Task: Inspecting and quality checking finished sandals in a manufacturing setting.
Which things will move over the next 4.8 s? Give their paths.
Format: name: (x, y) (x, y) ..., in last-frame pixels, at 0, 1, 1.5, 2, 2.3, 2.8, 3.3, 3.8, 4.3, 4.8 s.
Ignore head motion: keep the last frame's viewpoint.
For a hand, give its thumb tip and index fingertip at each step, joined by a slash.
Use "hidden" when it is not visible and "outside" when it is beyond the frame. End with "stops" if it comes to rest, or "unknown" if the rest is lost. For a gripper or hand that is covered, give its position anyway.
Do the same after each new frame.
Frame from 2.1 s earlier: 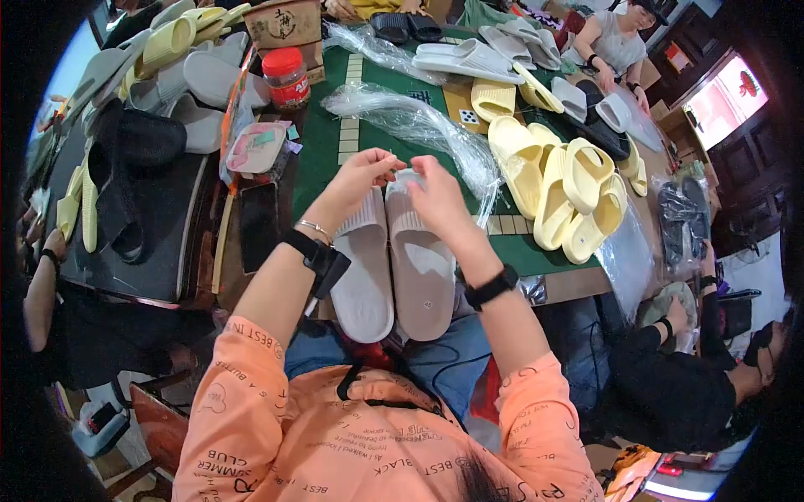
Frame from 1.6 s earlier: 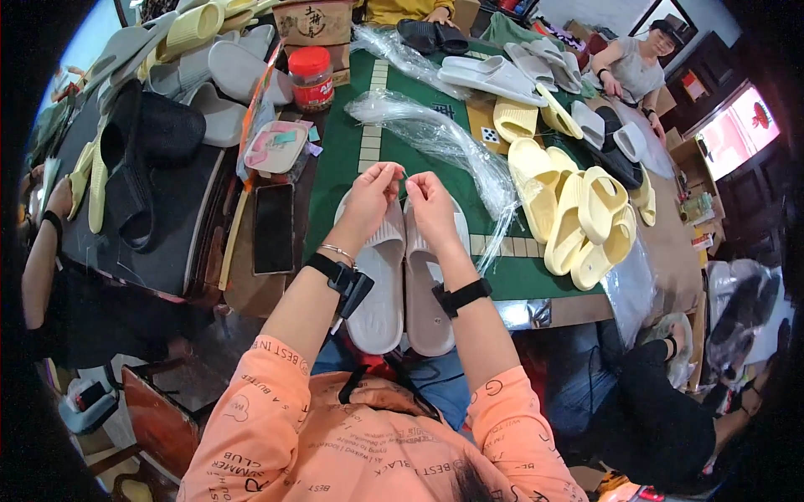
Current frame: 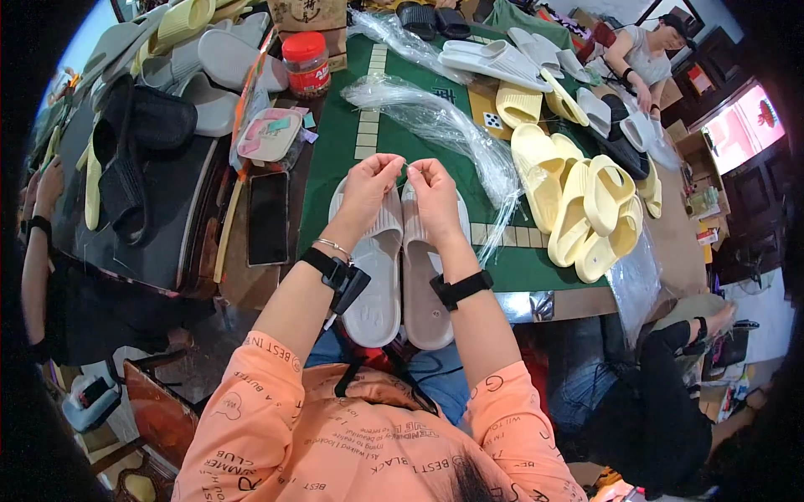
light grey slide sandal: (374, 267) (374, 267) (374, 267) (374, 267) (373, 239) (624, 171) (623, 168) (642, 137) (644, 161) (645, 219)
light grey slide sandal: (426, 269) (426, 269) (426, 269) (426, 269) (450, 235) (656, 144) (647, 145) (666, 130) (668, 155) (662, 250)
black slide sandal: (123, 182) (123, 182) (123, 182) (123, 182) (123, 182) (123, 182) (111, 159) (107, 157) (376, 225) (425, 295)
black slide sandal with size sticker: (116, 115) (116, 115) (116, 115) (116, 115) (116, 115) (116, 115) (107, 117) (104, 121) (257, 234) (349, 268)
left hand: (398, 161)/(402, 161) (401, 163)/(403, 167) (402, 165)/(404, 170) (397, 159)/(404, 155) (338, 146)/(345, 131) (281, 186)/(288, 178) (133, 153)/(121, 145) (125, 150)/(120, 153) (330, 312)/(293, 298) (403, 332)/(402, 319)
right hand: (410, 169)/(409, 172) (410, 170)/(410, 174) (407, 170)/(406, 174) (396, 281)/(398, 255) (387, 270)/(407, 233) (651, 165)/(661, 155) (644, 204)/(638, 203) (641, 155)/(644, 152) (534, 229)/(480, 208) (499, 320)/(490, 311)

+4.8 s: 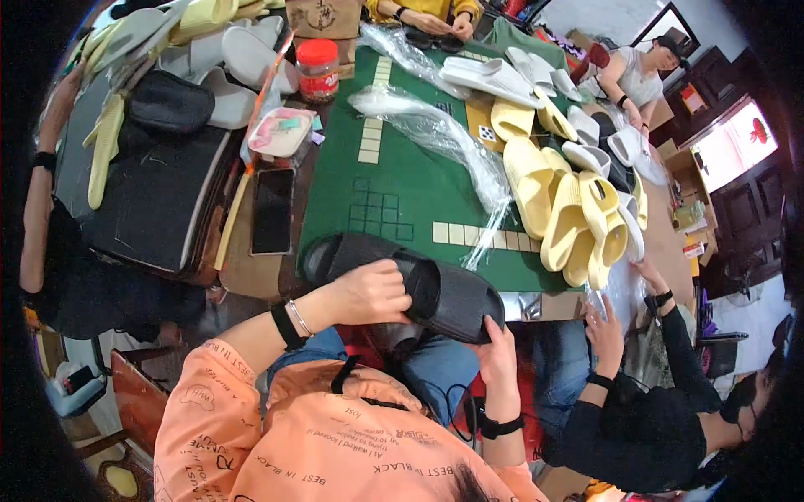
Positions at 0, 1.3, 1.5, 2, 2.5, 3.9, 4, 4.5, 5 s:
black slide sandal: (421, 291) (450, 335) (418, 318) (336, 229) (363, 214) stops
black slide sandal with size sticker: (352, 260) (411, 229) (400, 213) (404, 219) (426, 227) stops
left hand: (399, 324)/(399, 310) (407, 218)/(414, 187) (391, 322)/(406, 282) (317, 239)/(315, 225) (352, 223)/(348, 192) (480, 324)/(476, 330) (464, 332)/(459, 338) (435, 325)/(434, 326) (438, 315)/(442, 318)
right hand: (490, 317)/(482, 310) (533, 313)/(526, 297) (502, 282)/(490, 268) (413, 225)/(431, 211) (505, 263)/(506, 263) (494, 201)/(486, 204) (493, 200)/(484, 203) (491, 198)/(483, 203) (507, 195)/(507, 200)

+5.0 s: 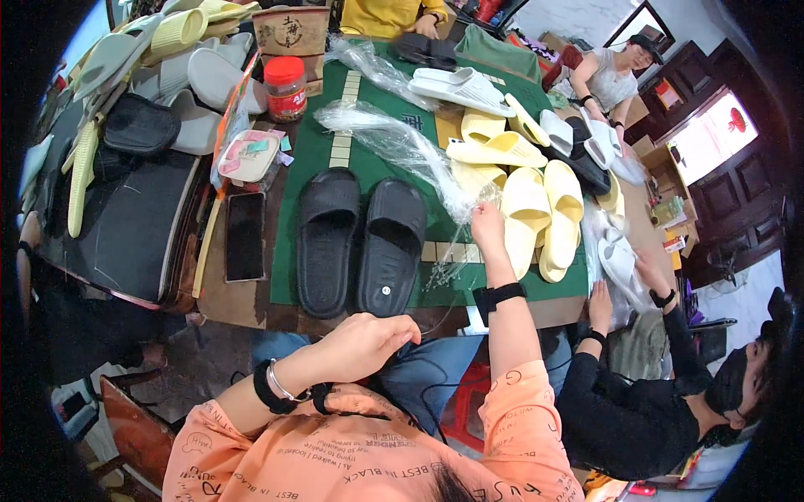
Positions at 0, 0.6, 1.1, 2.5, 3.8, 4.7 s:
black slide sandal: (327, 241) (327, 241) (327, 241) (327, 241) (327, 241) (335, 256)
thin clear plastic tie: (440, 324) (437, 320) (436, 335) (412, 393) (388, 256) hidden
left hand: (409, 337)/(414, 338) (407, 365)/(409, 366) (400, 402)/(408, 384) (380, 392)/(387, 395) (348, 278)/(342, 244) (358, 193)/(352, 196)
right hand: (476, 206)/(477, 210) (470, 203)/(468, 208) (459, 196)/(457, 202) (457, 217)/(493, 208) (400, 290)/(388, 296) (326, 227)/(322, 230)

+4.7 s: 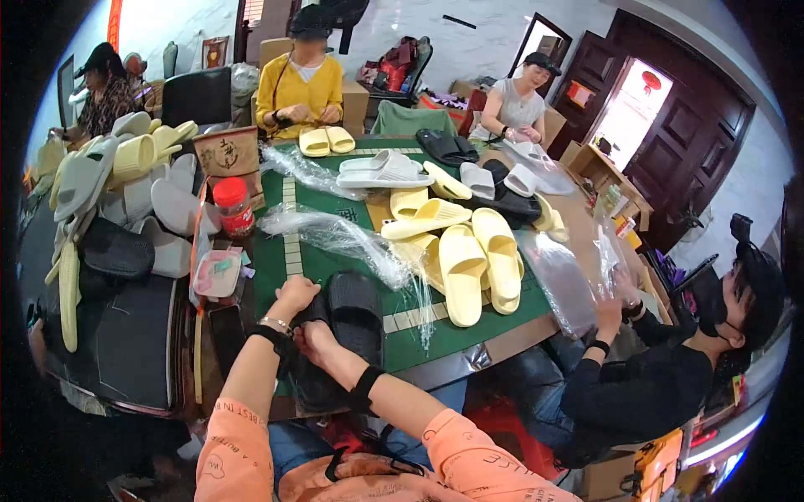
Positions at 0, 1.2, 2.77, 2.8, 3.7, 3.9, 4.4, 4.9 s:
black slide sandal: (312, 345) (317, 368) stops
black slide sandal with size sticker: (357, 326) (370, 347) (363, 363) stops
thin clear plastic tie: hidden (348, 292) (324, 280) stops
left hand: (318, 287)/(313, 291) (344, 294)/(343, 303) (321, 282)/(328, 287) stops
right hand: (298, 323)/(295, 326) (356, 355)/(360, 354) (335, 284)/(335, 285) stops

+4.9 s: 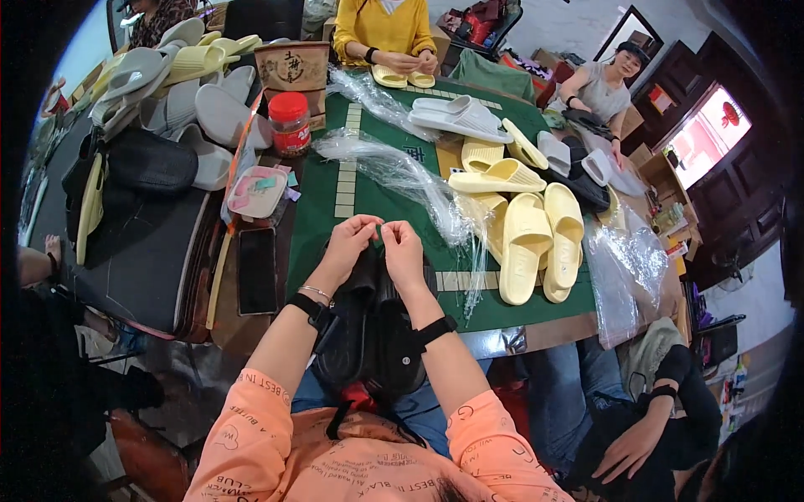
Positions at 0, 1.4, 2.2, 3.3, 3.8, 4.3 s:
black slide sandal: (348, 316) (348, 316) (348, 316) (348, 316) (382, 270) (536, 180)
black slide sandal with size sticker: (401, 326) (401, 326) (401, 326) (401, 326) (452, 267) (568, 191)
left hand: (374, 225)/(382, 223) (373, 224)/(376, 228) (388, 232)/(395, 233) (381, 210)/(383, 184) outside unknown
right hand: (385, 227)/(384, 232) (375, 227)/(374, 234) (398, 228)/(392, 238) (360, 337)/(363, 305) (401, 294)/(421, 260) (551, 183)/(566, 170)

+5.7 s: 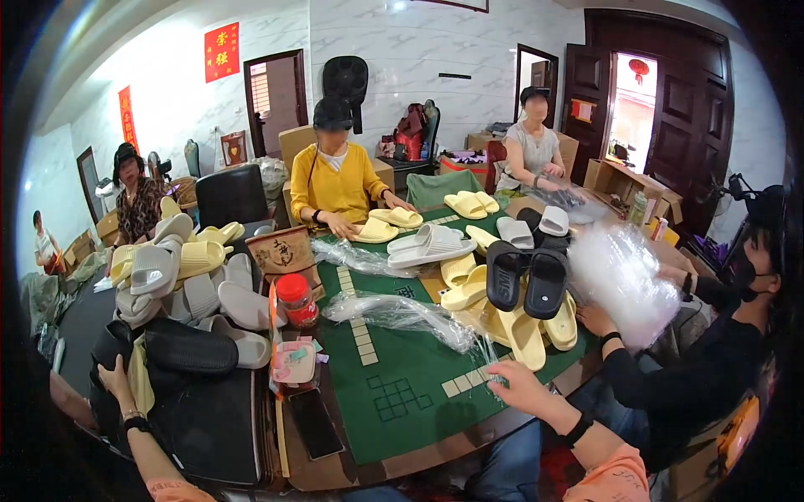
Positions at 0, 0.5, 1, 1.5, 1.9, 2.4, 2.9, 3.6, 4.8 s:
black slide sandal: (111, 355) (165, 354) (453, 413) (470, 407) (366, 433) (384, 406) stops
black slide sandal with size sticker: (119, 336) (128, 297) (449, 348) (518, 341) (443, 393) (434, 384) stops
left hand: (115, 352)/(97, 361) (155, 380)/(139, 376) (434, 431)/(409, 407) (417, 446)/(420, 431) (325, 391)/(338, 379) (363, 345)/(368, 336) (484, 394)/(484, 392) (487, 386)/(491, 395) (496, 403)/(497, 412)
right hand: (491, 385)/(490, 372) (438, 401)/(434, 381) (497, 380)/(461, 380) (537, 373)/(512, 359) (463, 374)/(450, 378) (497, 375)/(497, 369) (496, 393)/(504, 393) (492, 393)/(498, 395) (477, 336)/(472, 340)

